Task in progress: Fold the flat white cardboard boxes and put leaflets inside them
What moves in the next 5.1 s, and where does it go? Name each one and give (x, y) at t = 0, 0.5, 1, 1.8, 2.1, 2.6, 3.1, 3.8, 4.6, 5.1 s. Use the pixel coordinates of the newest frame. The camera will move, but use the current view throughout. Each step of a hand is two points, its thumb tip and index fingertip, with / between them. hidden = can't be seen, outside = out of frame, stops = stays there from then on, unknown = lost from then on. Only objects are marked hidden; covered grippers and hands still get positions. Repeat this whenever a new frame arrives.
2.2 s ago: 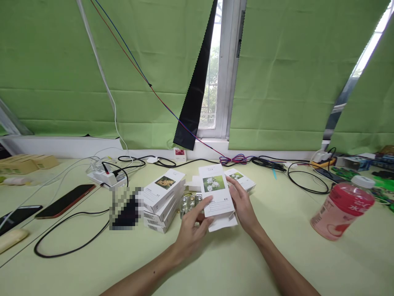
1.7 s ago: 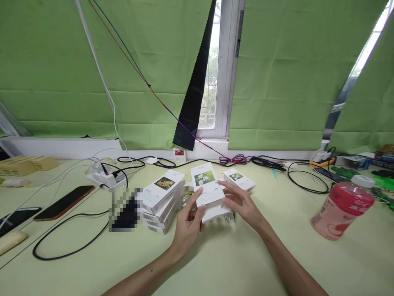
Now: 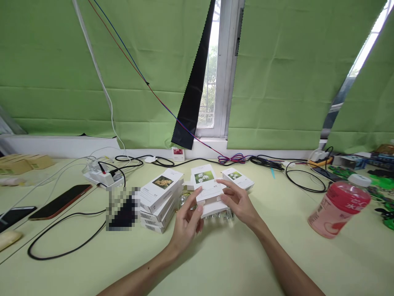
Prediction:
left hand: (202, 205)/(202, 189) (206, 212)/(201, 188) (211, 211)/(202, 189) (205, 205)/(201, 190) stops
right hand: (221, 195)/(215, 182) (221, 194)/(215, 181) (221, 195)/(215, 181) (223, 193)/(215, 182) (222, 196)/(215, 182) (218, 201)/(215, 182) stops

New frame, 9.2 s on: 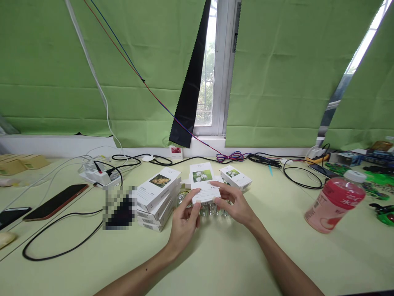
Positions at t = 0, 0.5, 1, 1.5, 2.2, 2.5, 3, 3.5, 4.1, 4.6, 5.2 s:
white cardboard box with white flower picture: (204, 183) (204, 183) (204, 183) (204, 182) (204, 183) (204, 182) (204, 183) (204, 182) (204, 179) (209, 182) (220, 194)
left hand: (199, 202)/(199, 191) (199, 202)/(199, 191) (199, 202)/(199, 191) (199, 202)/(200, 191) (199, 201)/(200, 191) (198, 201)/(199, 191) (194, 200)/(198, 192) (194, 200)/(198, 191) (195, 201)/(196, 188) (200, 205)/(193, 185) (212, 218)/(204, 193)
right hand: (214, 199)/(209, 184) (214, 199)/(209, 184) (214, 199)/(209, 184) (214, 198)/(209, 184) (214, 199)/(208, 184) (214, 198)/(208, 185) (217, 195)/(208, 186) (216, 195)/(208, 187) (216, 195)/(209, 180) (224, 184)/(222, 172) (228, 182)/(227, 175)

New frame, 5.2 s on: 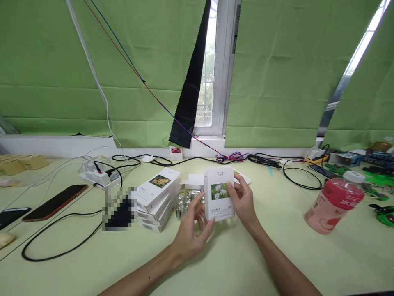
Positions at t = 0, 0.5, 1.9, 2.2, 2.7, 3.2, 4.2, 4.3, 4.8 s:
white cardboard box with white flower picture: (220, 194) (212, 203) (211, 215) (210, 217) stops
left hand: (212, 218)/(204, 193) (204, 210)/(195, 189) (202, 213)/(206, 204) (201, 213)/(207, 210) (207, 224)/(206, 207) (197, 208)/(202, 200) (200, 208)/(205, 206) (201, 208)/(205, 206) (200, 206)/(208, 208)
right hand: (228, 182)/(227, 175) (216, 194)/(217, 182) (220, 193)/(212, 193) (218, 196)/(211, 196) (214, 208)/(206, 199) (213, 211)/(205, 199) (216, 197)/(211, 194) stops

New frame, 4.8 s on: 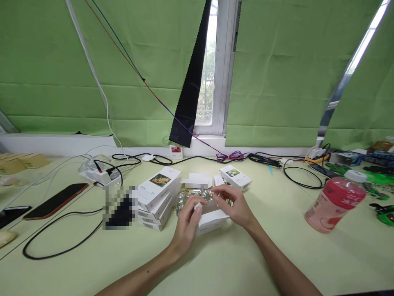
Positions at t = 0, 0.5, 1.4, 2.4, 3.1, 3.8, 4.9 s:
left hand: (201, 205)/(208, 207) (200, 205)/(210, 205) (201, 205)/(209, 204) (195, 204)/(199, 213) (190, 220)/(190, 208) (219, 252)/(230, 252) (221, 261)/(223, 267)
right hand: (215, 197)/(210, 194) (214, 197)/(209, 194) (214, 197)/(209, 195) (215, 193)/(211, 192) (223, 184)/(218, 189) (224, 184)/(219, 193) (216, 178)/(214, 180)

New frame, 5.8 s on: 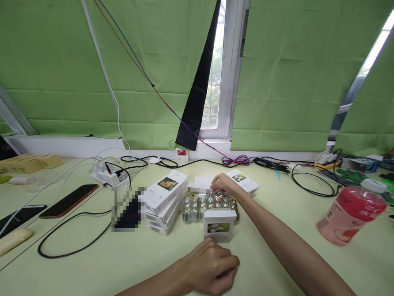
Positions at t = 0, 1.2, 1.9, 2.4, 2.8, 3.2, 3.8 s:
plain white folded card insert: (203, 184) (210, 174) (211, 179) (210, 184) (209, 183) (205, 186) (206, 187)
left hand: (228, 270)/(230, 276) (190, 221)/(199, 221) (198, 201)/(199, 195) (203, 202)/(195, 187) (205, 200)/(193, 185) (201, 195)/(191, 183) (201, 197)/(189, 181)
right hand: (208, 183)/(210, 183) (221, 174)/(222, 172) (231, 183)/(231, 180) (229, 186)/(230, 184) (226, 185)/(227, 185) (225, 186)/(224, 185) (225, 186)/(225, 180)

